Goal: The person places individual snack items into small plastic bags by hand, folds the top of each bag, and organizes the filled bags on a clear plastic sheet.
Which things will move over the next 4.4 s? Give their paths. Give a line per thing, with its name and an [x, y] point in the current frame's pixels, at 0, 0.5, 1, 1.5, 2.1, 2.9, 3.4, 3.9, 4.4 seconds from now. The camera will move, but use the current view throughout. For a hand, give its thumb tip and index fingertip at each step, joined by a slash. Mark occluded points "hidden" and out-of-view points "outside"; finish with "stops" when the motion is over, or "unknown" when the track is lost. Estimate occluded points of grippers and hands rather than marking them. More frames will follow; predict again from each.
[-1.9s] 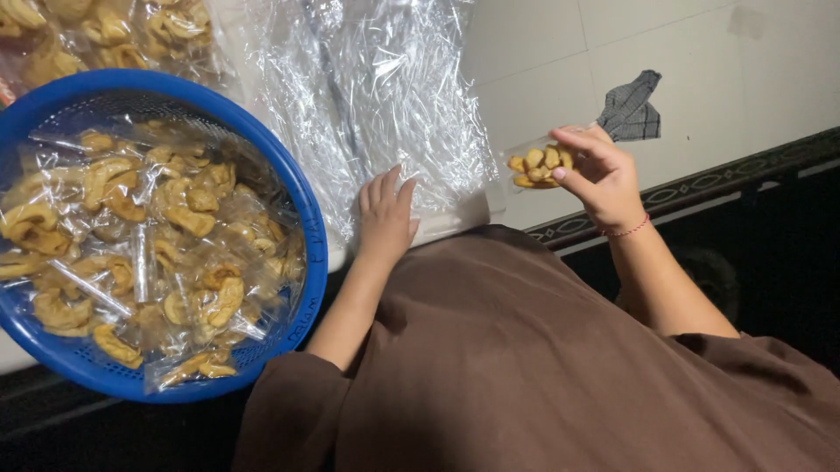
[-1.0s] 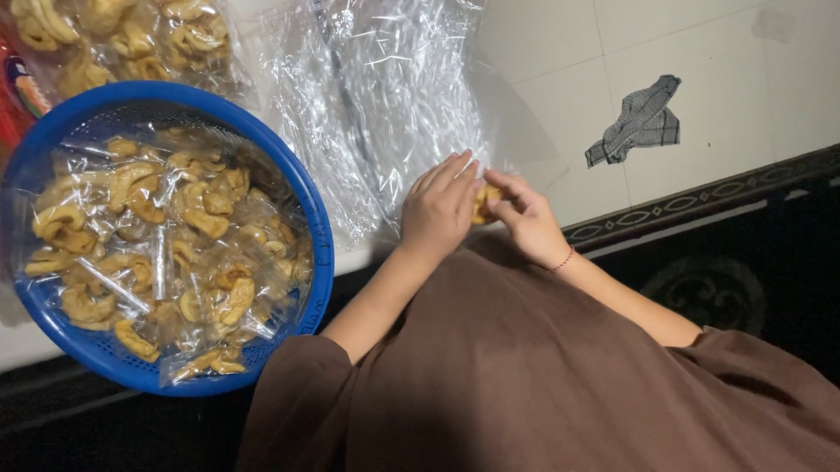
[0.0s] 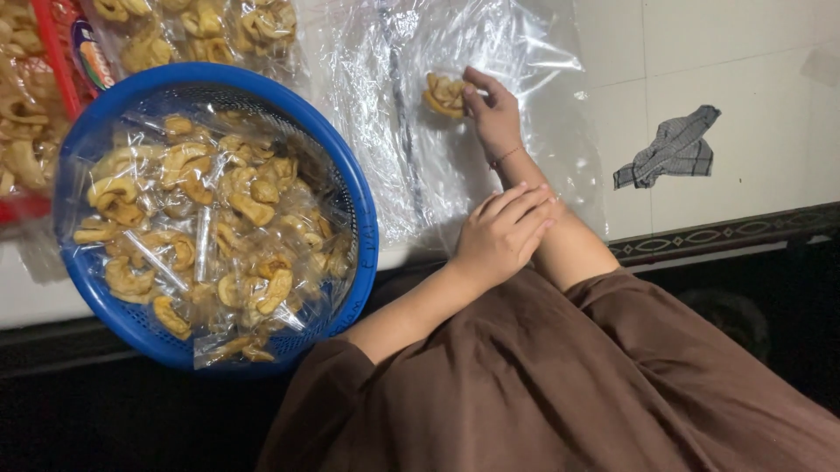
small clear bag of yellow snacks: [445, 94] [406, 98] [407, 101] [410, 87] stops
small clear bag of yellow snacks: [186, 170] [186, 170] [186, 170] [186, 170] [181, 143] [462, 173] [495, 216] [499, 224] [512, 223]
large clear plastic bag: [486, 118] [463, 110] [460, 102] [478, 109] stops
left hand: [546, 216]/[554, 202] [539, 214]/[546, 196] [535, 231]/[542, 202] [415, 228]/[416, 222] [206, 167]/[142, 145] [456, 196]/[454, 170] [486, 199]/[464, 150] [473, 187]/[470, 167] [470, 186]/[484, 183]
right hand: [465, 88]/[465, 69] [425, 102]/[407, 78] [416, 98]/[418, 63] [458, 138]/[461, 102] [539, 241]/[537, 243] [479, 218]/[481, 139] [503, 168]/[489, 172] [502, 177]/[498, 169] [520, 169]/[514, 169]

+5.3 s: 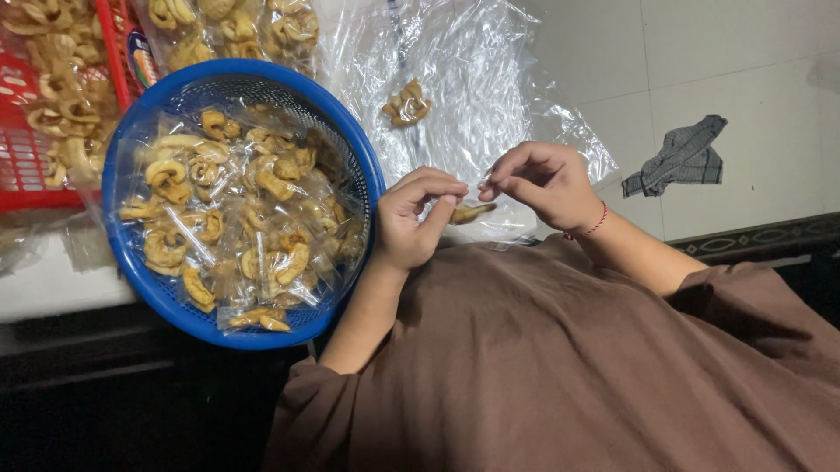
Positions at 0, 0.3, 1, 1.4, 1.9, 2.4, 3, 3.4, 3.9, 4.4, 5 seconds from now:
left hand: [457, 191]/[465, 190] [464, 189]/[465, 178] [471, 195]/[472, 190] [463, 190]/[471, 185] [463, 195]/[466, 188] [468, 203]/[470, 199] [456, 187]/[457, 192] [460, 189]/[458, 196] [462, 199]/[459, 206] stops
right hand: [491, 183]/[491, 180] [494, 186]/[500, 169] [495, 191]/[501, 189] [496, 182]/[491, 175] [491, 193]/[495, 184] [491, 188]/[492, 187] [484, 184]/[489, 192] [484, 183]/[483, 183] [479, 194]/[478, 195] stops

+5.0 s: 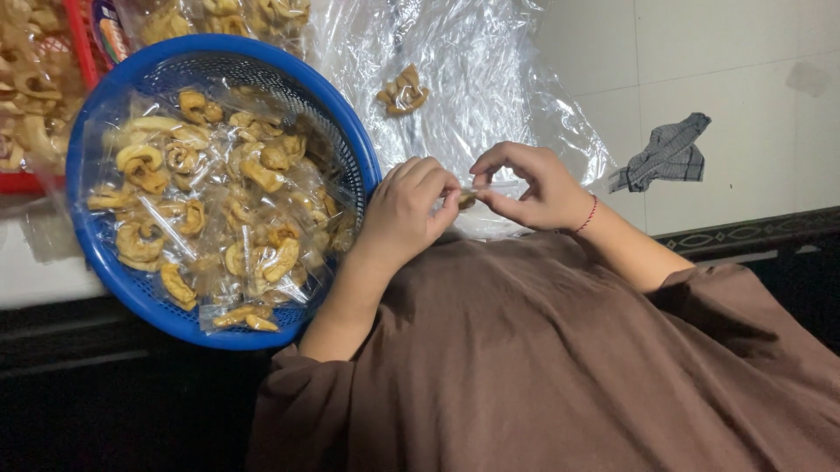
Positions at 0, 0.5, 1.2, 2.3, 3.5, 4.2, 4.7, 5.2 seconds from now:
small clear bag of yellow snacks: [466, 198] [468, 196] [467, 202] [472, 212] [465, 216] [464, 223] [463, 227] [468, 233]
left hand: [457, 190]/[453, 194] [461, 189]/[455, 193] [461, 194]/[456, 201] [466, 209]/[458, 214] [455, 218]/[448, 218] [457, 215]/[454, 219] [459, 210]/[455, 211] [463, 215]/[461, 216]
right hand: [475, 188]/[475, 185] [475, 186]/[474, 176] [476, 191]/[482, 189] [478, 204]/[486, 205] [469, 212]/[472, 208] [464, 216]/[466, 214] [471, 204]/[473, 206] [476, 208]/[477, 214]

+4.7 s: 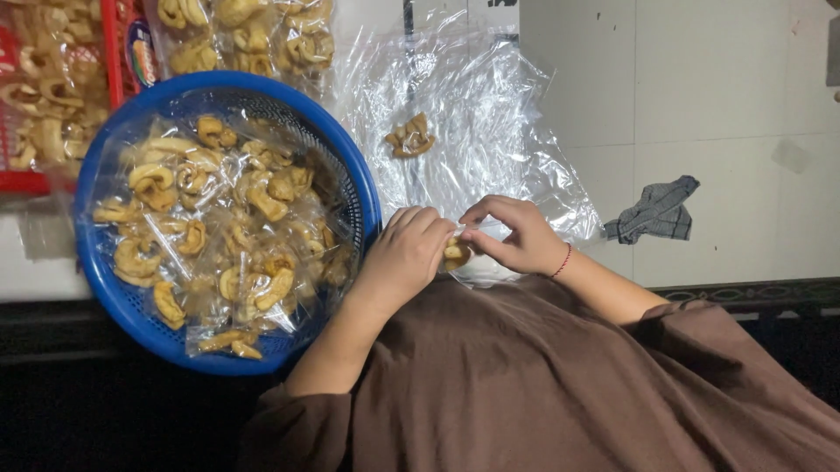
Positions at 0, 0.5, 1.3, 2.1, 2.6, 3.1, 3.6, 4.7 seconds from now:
small clear bag of yellow snacks: [455, 252] [459, 258] [466, 254] [470, 251] [467, 257] [477, 263] [483, 243] [485, 252]
left hand: [454, 235]/[449, 236] [457, 240]/[455, 241] [458, 238]/[458, 237] [464, 249]/[460, 248] [459, 237]/[458, 238] [464, 229]/[470, 231] [471, 221]/[477, 217] [473, 254]/[476, 245]
right hand: [465, 230]/[467, 232] [470, 235]/[470, 241] [477, 233]/[479, 235] [477, 249]/[482, 244] [475, 237]/[484, 238] [487, 232]/[491, 235] [500, 222]/[500, 221] [494, 252]/[492, 248]

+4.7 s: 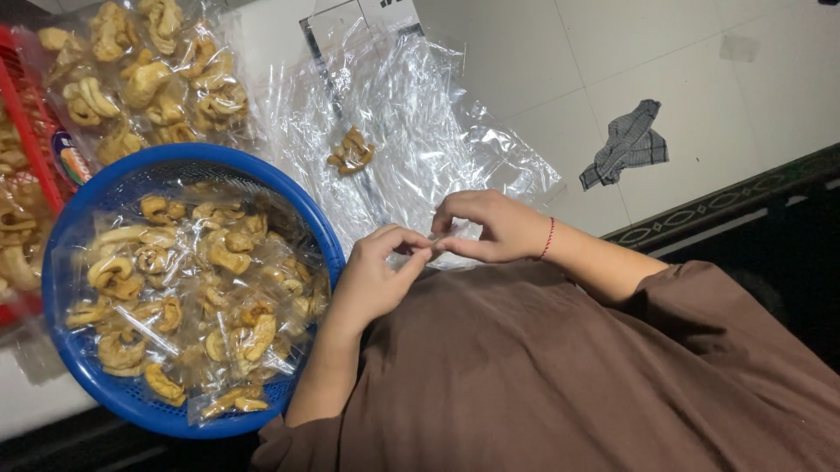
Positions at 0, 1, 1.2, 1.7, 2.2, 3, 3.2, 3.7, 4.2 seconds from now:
small clear bag of yellow snacks: [436, 246] [467, 232] [482, 225] [600, 221] [550, 239] [555, 248] [535, 239] [462, 183] [408, 160]
large clear plastic bag: [412, 152] [412, 152] [412, 152] [412, 152] [427, 148] [432, 146] [429, 146] [427, 144] [421, 166]
left hand: [428, 252]/[428, 243] [447, 214]/[449, 214] [466, 210]/[462, 202] [483, 238]/[479, 198] [485, 227]/[482, 197] [479, 195]/[481, 193] [480, 201]/[481, 194] [485, 209]/[486, 199] [483, 234]/[460, 206]
right hand: [440, 245]/[439, 241] [476, 222]/[463, 202] [490, 208]/[482, 188] [611, 197]/[614, 179] [558, 217]/[560, 204] [556, 221]/[552, 209] [544, 216]/[538, 203] [473, 179]/[471, 159] [413, 155]/[417, 126]

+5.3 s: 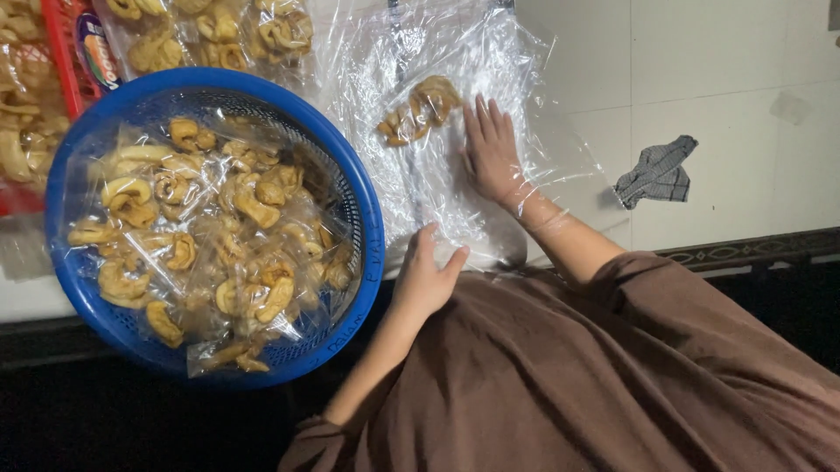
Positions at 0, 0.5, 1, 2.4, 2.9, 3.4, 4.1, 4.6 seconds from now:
small clear bag of yellow snacks: [130, 201] [130, 201] hidden [536, 261] [539, 262] [532, 271] [534, 254] [530, 250]
left hand: [464, 249]/[436, 223] [252, 188]/[211, 172] [135, 149]/[36, 121] [526, 238]/[525, 218] [510, 223]/[514, 218] [515, 226]/[512, 221] [514, 244]/[515, 239] [520, 246]/[518, 239]
right hand: [460, 145]/[467, 103] [525, 256]/[521, 255] [552, 265]/[545, 258] [522, 259]/[527, 194] [524, 221]/[526, 221] [528, 225]/[525, 214] [537, 235]/[531, 231] [530, 237]/[531, 233]

